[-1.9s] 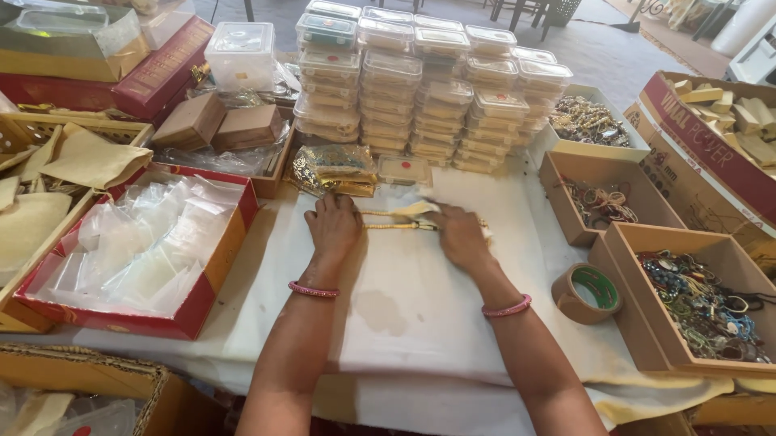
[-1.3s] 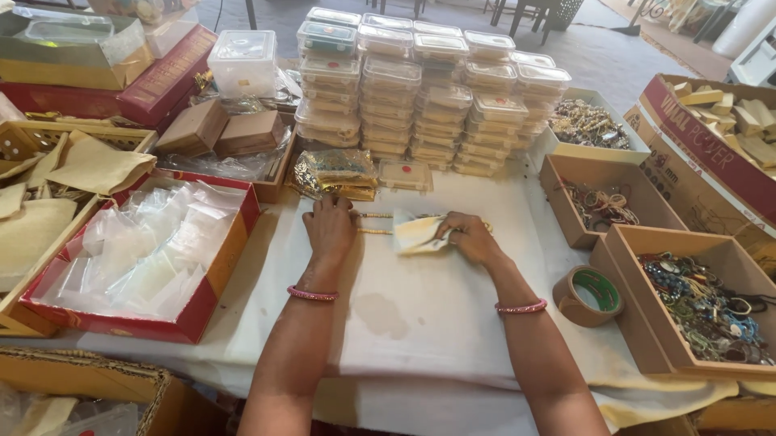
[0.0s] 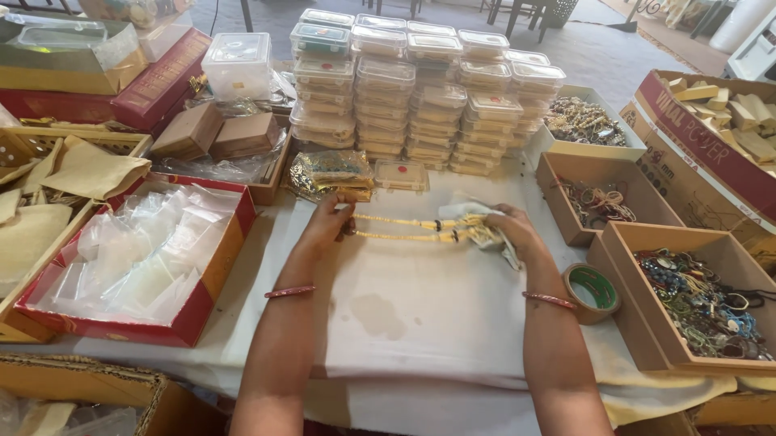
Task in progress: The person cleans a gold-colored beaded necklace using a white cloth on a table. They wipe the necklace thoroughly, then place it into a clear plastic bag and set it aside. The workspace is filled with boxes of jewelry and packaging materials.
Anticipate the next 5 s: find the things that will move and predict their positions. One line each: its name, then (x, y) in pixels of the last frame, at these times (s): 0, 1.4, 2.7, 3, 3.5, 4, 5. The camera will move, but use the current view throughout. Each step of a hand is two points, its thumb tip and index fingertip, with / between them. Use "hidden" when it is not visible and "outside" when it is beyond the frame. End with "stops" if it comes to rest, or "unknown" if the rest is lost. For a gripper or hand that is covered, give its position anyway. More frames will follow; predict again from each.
gold beaded necklace: (424, 229) (408, 226) (420, 226) (425, 227) (419, 227) (429, 231) (434, 244)
white cloth: (483, 225) (427, 205) (447, 179) (439, 205) (416, 199) (461, 217) (462, 194)
left hand: (354, 204)/(356, 202) (362, 223)/(351, 217) (374, 220)/(370, 205) (386, 234)/(395, 233) (389, 230)/(397, 222) (381, 230)/(389, 235) (398, 258)/(398, 255)
right hand: (482, 225)/(479, 215) (454, 229)/(438, 220) (454, 213)/(453, 196) (462, 226)/(445, 216) (449, 222)/(436, 206) (479, 231)/(470, 225) (480, 212)/(475, 199)

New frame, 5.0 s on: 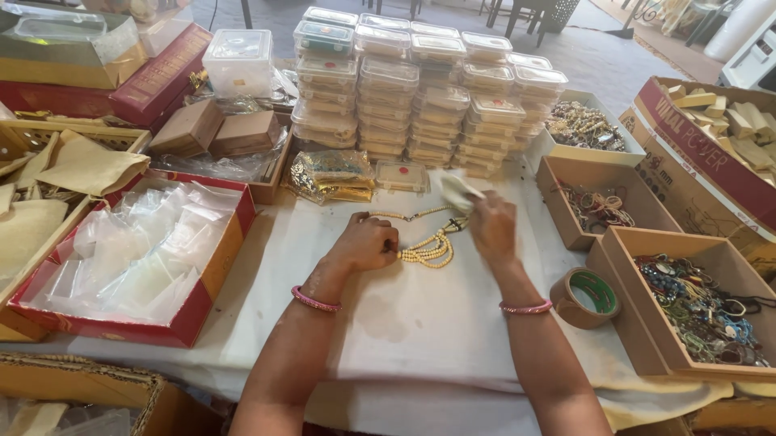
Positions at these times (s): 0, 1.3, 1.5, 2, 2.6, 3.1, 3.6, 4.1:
gold beaded necklace: (426, 241) (403, 249) (411, 244) (396, 247) (419, 237) (410, 236) (406, 248) (409, 243)
white cloth: (453, 191) (403, 219) (424, 217) (382, 210) (491, 189) (471, 208) stops
left hand: (389, 255)/(389, 252) (373, 234)/(377, 219) (374, 233)/(376, 218) (374, 233)/(371, 224) (377, 232)/(380, 228) (398, 211)/(390, 225) (406, 212)/(405, 198) (403, 210)/(413, 223)
right hand: (472, 209)/(467, 196) (421, 260)/(413, 236) (443, 248)/(431, 230) (398, 245)/(392, 225) (464, 215)/(484, 183) (435, 212)/(437, 211) (416, 229)/(412, 218) (417, 228)/(421, 212)

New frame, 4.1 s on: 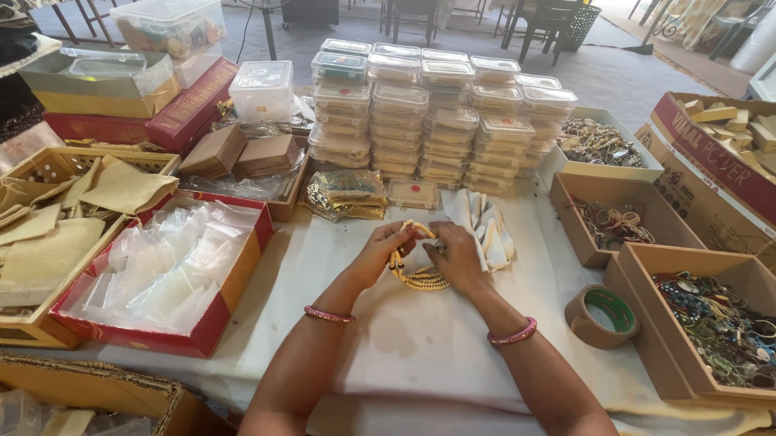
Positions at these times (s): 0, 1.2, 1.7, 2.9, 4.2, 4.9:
gold beaded necklace: (418, 260) (401, 252) (389, 250) (386, 245) (399, 243) (386, 235)
brown tape roll: (601, 316) (601, 316) (593, 308) outside hidden hidden
left hand: (412, 228)/(422, 240) (400, 215)/(407, 234) (393, 214)/(398, 226) (388, 230)/(397, 228) (405, 262)/(407, 238) (392, 234)/(393, 226)
right hand: (427, 246)/(430, 230) (411, 256)/(408, 233) (559, 320)/(569, 294) (411, 242)/(429, 192) (410, 253)/(396, 236) (399, 240)/(403, 220)

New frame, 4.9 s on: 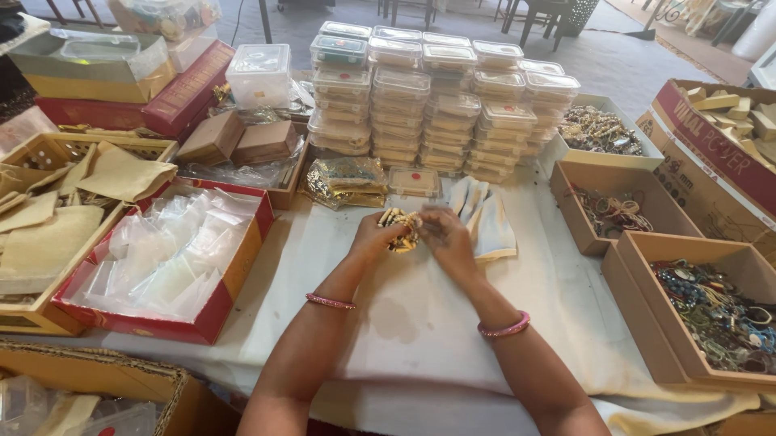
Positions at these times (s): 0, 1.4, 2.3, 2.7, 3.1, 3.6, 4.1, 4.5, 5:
gold beaded necklace: (401, 230) (426, 233) (433, 235) (426, 236) (415, 236) (412, 237) (412, 237) (412, 235) (440, 223)
clear plastic bag: hidden hidden hidden hidden hidden hidden hidden (280, 136) (388, 218)
left hand: (407, 229)/(407, 221) (422, 224)/(419, 214) (424, 236)/(423, 197) (412, 225)/(415, 201) (328, 175)/(328, 165) (265, 162)/(270, 166) (262, 155)/(255, 155) (277, 132)/(267, 134) (399, 236)/(396, 233)
right hand: (415, 235)/(419, 215) (436, 216)/(424, 208) (434, 222)/(429, 217) (431, 225)/(426, 221) (423, 227)/(418, 225) (420, 229)/(415, 228) (420, 229)/(414, 229) (419, 226)/(413, 225) (446, 214)/(443, 211)

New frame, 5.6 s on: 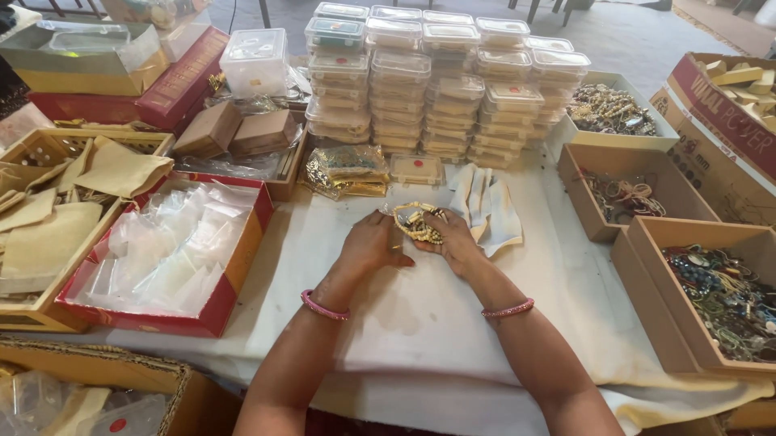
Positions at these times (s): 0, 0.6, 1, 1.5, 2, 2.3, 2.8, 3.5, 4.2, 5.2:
gold beaded necklace: (420, 223) (423, 219) (411, 220) (407, 233) (417, 218) (445, 207) (443, 202) (411, 232) (422, 229) (390, 222)
clear plastic bag: (390, 228) (386, 237) (381, 229) (382, 221) (383, 225) (387, 223) (371, 214) (357, 213) (372, 213) (387, 220)
left hand: (410, 265)/(397, 217) (376, 234)/(366, 221) (381, 215)/(375, 203) (375, 228)/(369, 199) (355, 205)/(355, 191) (398, 236)/(391, 233) (394, 228)/(391, 232) (392, 207)/(392, 205) (413, 219)/(415, 206) (381, 198)/(389, 190)
right hand: (426, 215)/(422, 213) (431, 210)/(426, 209) (423, 209)/(416, 207) (413, 224)/(404, 219) (426, 210)/(417, 207) (453, 197)/(450, 194) (452, 196)/(450, 192) (411, 225)/(411, 216) (422, 217)/(415, 211) (394, 218)/(395, 193)

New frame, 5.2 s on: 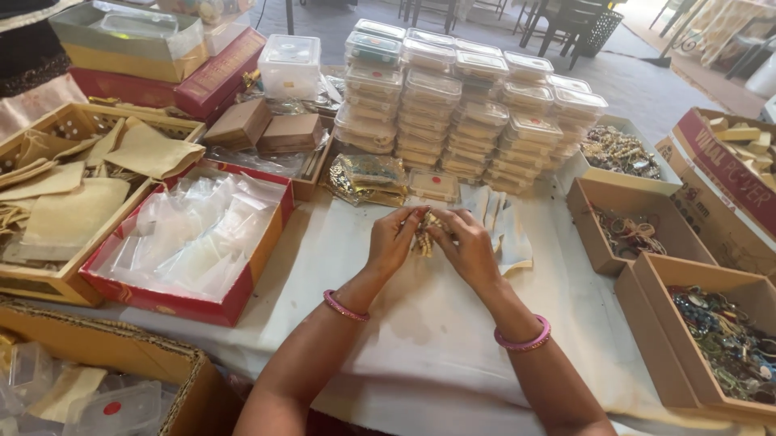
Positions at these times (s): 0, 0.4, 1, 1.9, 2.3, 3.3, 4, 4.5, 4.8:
gold beaded necklace: (424, 236) (406, 230) (418, 259) (421, 267) (445, 239) (422, 246) (427, 252) (425, 242) (424, 241)
clear plastic bag: (422, 234) (406, 228) (418, 247) (423, 251) (440, 223) (431, 236) (438, 240) (430, 228) (431, 227)
left hand: (418, 212)/(425, 206) (393, 200)/(407, 196) (403, 207)/(419, 199) (425, 241)/(423, 215) (415, 222)/(413, 200) (398, 206)/(413, 216) (430, 253)/(434, 232) (425, 235)/(425, 217) (428, 239)/(423, 215)
right hand: (430, 233)/(435, 209) (421, 232)/(404, 205) (420, 235)/(437, 224) (434, 233)/(437, 226) (446, 222)/(454, 219) (458, 219)/(453, 214) (475, 229)/(470, 212) (453, 233)/(454, 224) (450, 236)/(455, 215)

